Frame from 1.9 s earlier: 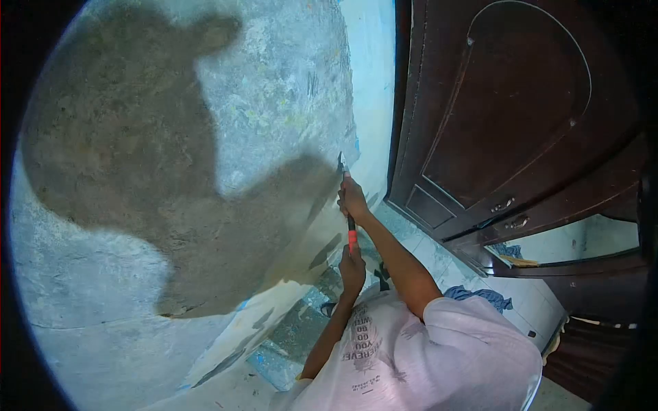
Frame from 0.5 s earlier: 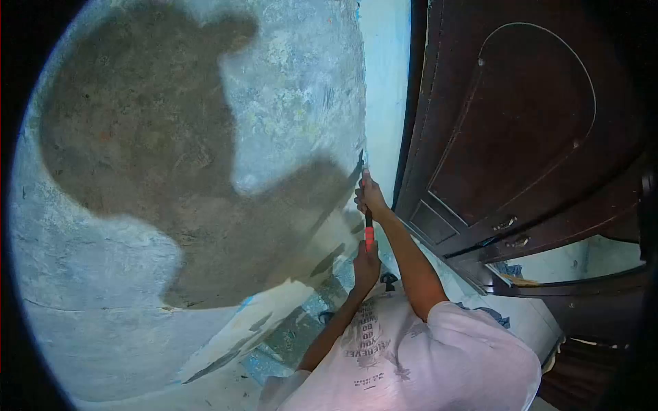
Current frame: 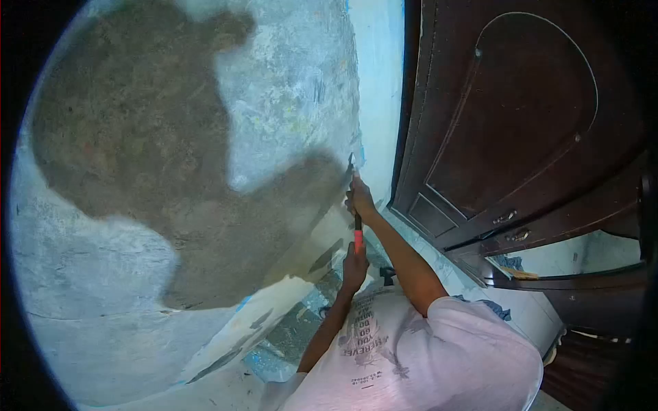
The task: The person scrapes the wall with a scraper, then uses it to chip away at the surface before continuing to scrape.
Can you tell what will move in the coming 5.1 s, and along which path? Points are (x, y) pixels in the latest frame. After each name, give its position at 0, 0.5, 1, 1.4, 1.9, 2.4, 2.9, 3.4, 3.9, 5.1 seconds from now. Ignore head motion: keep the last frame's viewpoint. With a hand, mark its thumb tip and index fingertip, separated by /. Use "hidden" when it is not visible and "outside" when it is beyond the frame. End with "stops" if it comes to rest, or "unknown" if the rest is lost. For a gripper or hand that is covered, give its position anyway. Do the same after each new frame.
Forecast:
left hand: (365, 246)/(362, 248) (364, 247)/(363, 250) (367, 238)/(365, 242) (366, 239)/(363, 241) (375, 239)/(374, 238) (364, 243)/(361, 244) (366, 243)/(363, 244) (372, 238)/(367, 242) (368, 238)/(364, 243) (361, 244)/(357, 248)

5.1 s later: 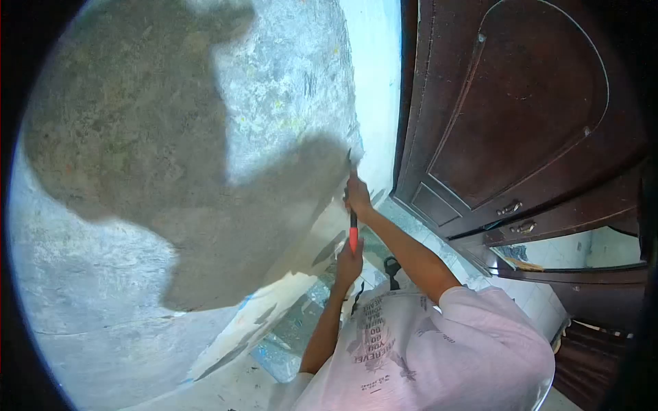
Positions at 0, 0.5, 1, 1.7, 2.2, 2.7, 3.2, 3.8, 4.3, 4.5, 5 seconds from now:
red and black handled scraper: (354, 209) (357, 210) (361, 200) (358, 207) (360, 205) (363, 197) (355, 207) (363, 194) (355, 201) (361, 190) (360, 190)
left hand: (362, 239)/(358, 243) (366, 239)/(364, 240) (365, 233)/(362, 235) (369, 236)/(365, 232) (371, 234)/(368, 237) (373, 231)/(372, 235) (365, 239)/(363, 241) (374, 227)/(374, 233) (364, 235)/(362, 237) (372, 225)/(368, 232) (369, 226)/(366, 234)
right hand: (356, 167)/(350, 186) (354, 167)/(352, 188) (361, 160)/(357, 180) (352, 167)/(351, 185) (352, 167)/(350, 184) (360, 154)/(357, 175) (353, 162)/(351, 183) (358, 149)/(354, 171) (352, 156)/(349, 178) (359, 146)/(355, 169) (357, 146)/(352, 167)

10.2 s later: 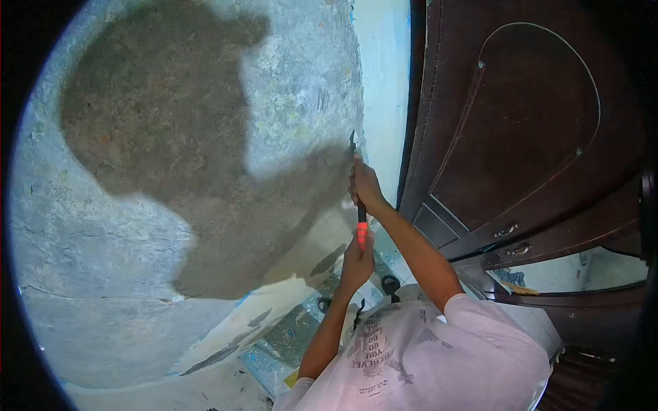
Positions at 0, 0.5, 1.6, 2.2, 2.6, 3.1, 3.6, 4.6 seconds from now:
red and black handled scraper: (361, 200) (357, 200) (371, 247) (382, 183) (389, 177) (378, 187) stops
left hand: (372, 232)/(372, 237) (362, 232)/(367, 243) (363, 272)/(375, 278) (377, 160)/(386, 166) (382, 158)/(391, 164) (367, 167)/(378, 178) (370, 162)/(377, 172) (363, 161)/(374, 173)
right hand: (356, 155)/(354, 177) (356, 153)/(351, 173) (370, 243)/(363, 248) (388, 215)/(384, 224) (402, 206)/(401, 207) (383, 212)/(384, 215) (380, 204)/(385, 213) (383, 203)/(390, 211)

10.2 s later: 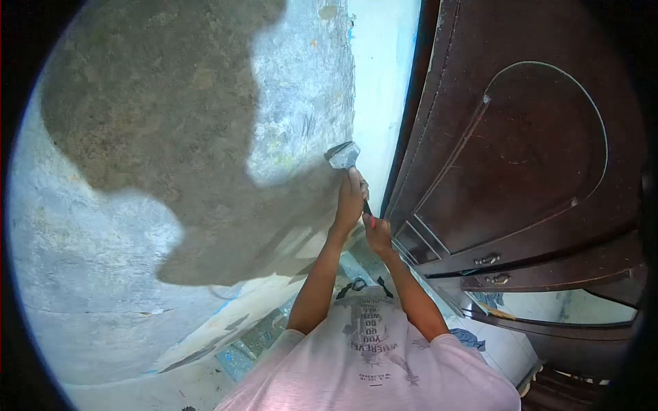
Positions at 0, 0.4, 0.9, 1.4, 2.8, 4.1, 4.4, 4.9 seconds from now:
red and black handled scraper: (361, 194) (362, 203) (362, 209) (362, 206) (361, 188) (361, 208) (363, 200) (360, 202)
left hand: (351, 170)/(360, 183) (353, 180)/(361, 194) (352, 187)/(359, 198) (350, 182)/(359, 193) (349, 160)/(359, 174) (350, 182)/(359, 196) (353, 173)/(361, 189) (348, 174)/(359, 190)
right hand: (363, 215)/(367, 228) (368, 224)/(371, 238) (365, 230)/(371, 240) (363, 228)/(369, 234) (364, 213)/(367, 227) (367, 232)/(373, 239) (365, 224)/(371, 235) (361, 224)/(367, 232)

